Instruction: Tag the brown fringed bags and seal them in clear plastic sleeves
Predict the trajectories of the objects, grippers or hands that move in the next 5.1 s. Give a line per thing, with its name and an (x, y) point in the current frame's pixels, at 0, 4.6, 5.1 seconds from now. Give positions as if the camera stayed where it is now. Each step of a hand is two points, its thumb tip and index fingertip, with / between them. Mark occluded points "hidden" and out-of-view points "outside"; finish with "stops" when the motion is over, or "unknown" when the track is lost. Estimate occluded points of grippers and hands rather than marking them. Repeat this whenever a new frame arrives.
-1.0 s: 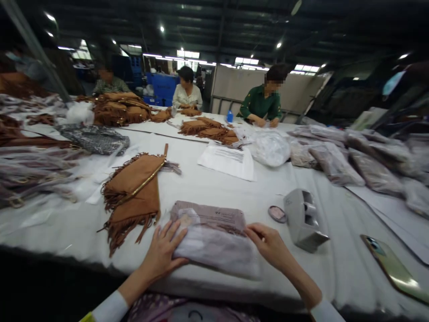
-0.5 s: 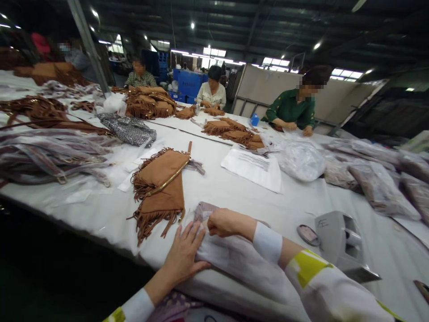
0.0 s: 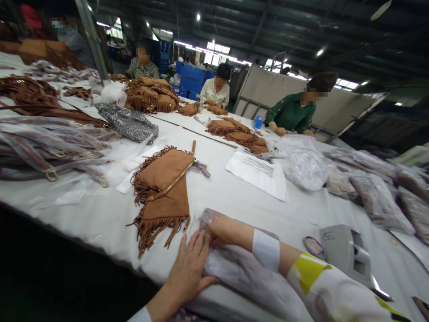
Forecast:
brown fringed bag: (164, 173) (177, 159) (216, 199)
left hand: (216, 278)/(211, 237) (182, 163)/(180, 164) (227, 205)/(223, 207)

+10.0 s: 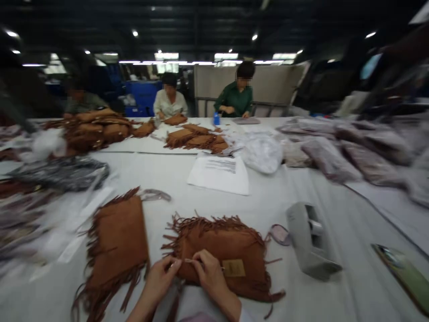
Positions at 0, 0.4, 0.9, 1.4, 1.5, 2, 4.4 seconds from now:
tan paper hang tag: (233, 267) (227, 267) (219, 268) (216, 269) (216, 269) hidden hidden
right hand: (194, 262)/(191, 267) (185, 265)/(185, 273) (177, 267)/(176, 275) (172, 268)/(172, 276) (173, 268)/(173, 275) (170, 253)/(170, 261) (181, 240)/(180, 244)

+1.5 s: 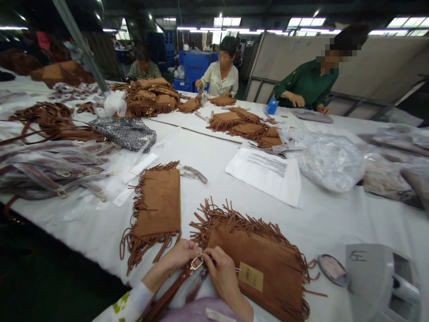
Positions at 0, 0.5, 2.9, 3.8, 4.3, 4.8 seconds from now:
tan paper hang tag: (251, 276) hidden hidden (208, 264) (205, 252) hidden
left hand: (204, 247)/(197, 257) (205, 222)/(204, 231) (203, 223)/(204, 218) (200, 227)/(198, 237) (195, 233)/(197, 226) (207, 243)/(212, 229)
right hand: (205, 253)/(202, 257) (207, 240)/(204, 246) (218, 230)/(215, 233) (214, 255)/(212, 242) (214, 258)/(208, 253) (207, 233)/(202, 240)

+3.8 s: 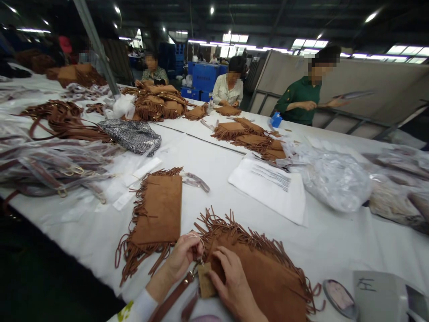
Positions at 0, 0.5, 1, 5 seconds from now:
tan paper hang tag: (206, 281) (204, 267) hidden hidden
left hand: (201, 240)/(198, 250) (195, 245)/(197, 238) (206, 258)/(212, 243) unknown
right hand: (213, 271)/(212, 257) (213, 275)/(206, 268) (208, 247)/(201, 253) (330, 187)/(332, 193)

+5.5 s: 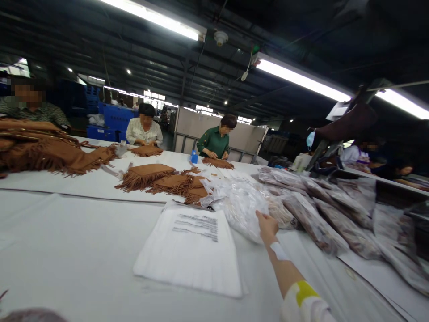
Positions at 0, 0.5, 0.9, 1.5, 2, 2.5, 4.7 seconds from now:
small clear plastic piece: (260, 213) (264, 299) (270, 308) outside stops
right hand: (257, 207)/(259, 212) (266, 317)/(265, 309) outside outside unknown

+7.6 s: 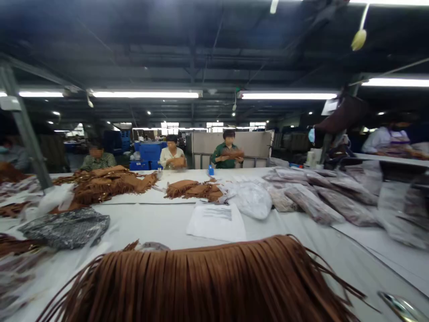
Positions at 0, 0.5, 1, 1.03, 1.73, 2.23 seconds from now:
brown fringed bag: hidden (213, 321) (220, 306) (220, 306) (215, 303) (218, 305)

